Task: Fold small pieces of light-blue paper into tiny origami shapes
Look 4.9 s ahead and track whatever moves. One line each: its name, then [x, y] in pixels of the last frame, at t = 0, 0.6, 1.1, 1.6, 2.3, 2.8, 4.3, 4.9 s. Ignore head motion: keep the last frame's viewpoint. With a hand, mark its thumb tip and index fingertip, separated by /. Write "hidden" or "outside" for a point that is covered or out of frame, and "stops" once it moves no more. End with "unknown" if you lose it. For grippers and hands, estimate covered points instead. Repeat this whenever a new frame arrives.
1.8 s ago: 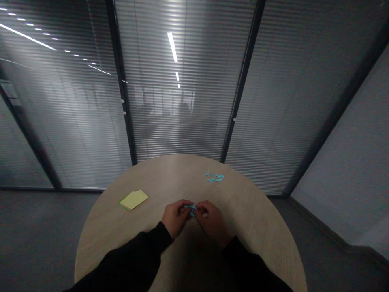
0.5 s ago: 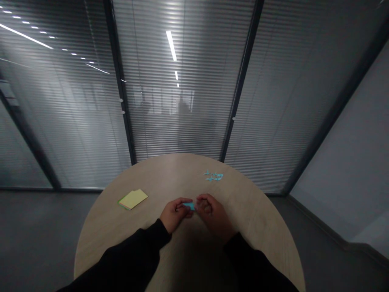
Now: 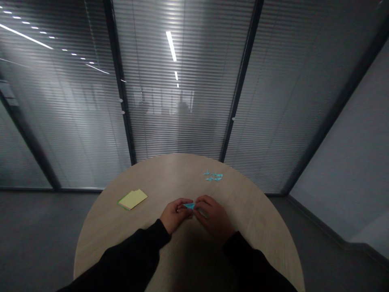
right hand: [195, 210]/[192, 211] [196, 209]/[194, 208] [194, 206]/[196, 202] [193, 203]/[194, 204] [195, 204]/[194, 203] [197, 204]/[195, 205] [195, 205]/[195, 206] [196, 205]/[197, 200]

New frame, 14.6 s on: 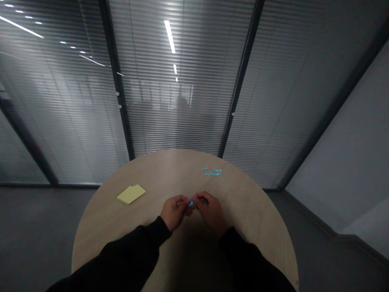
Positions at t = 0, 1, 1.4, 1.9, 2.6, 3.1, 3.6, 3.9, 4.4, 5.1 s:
right hand: [194, 197]/[194, 200] [194, 198]/[194, 205] [193, 198]/[192, 201] [192, 205]/[190, 201] [193, 206]/[190, 205] [191, 206]/[189, 206] [192, 206]/[191, 208] [193, 204]/[190, 206] stops

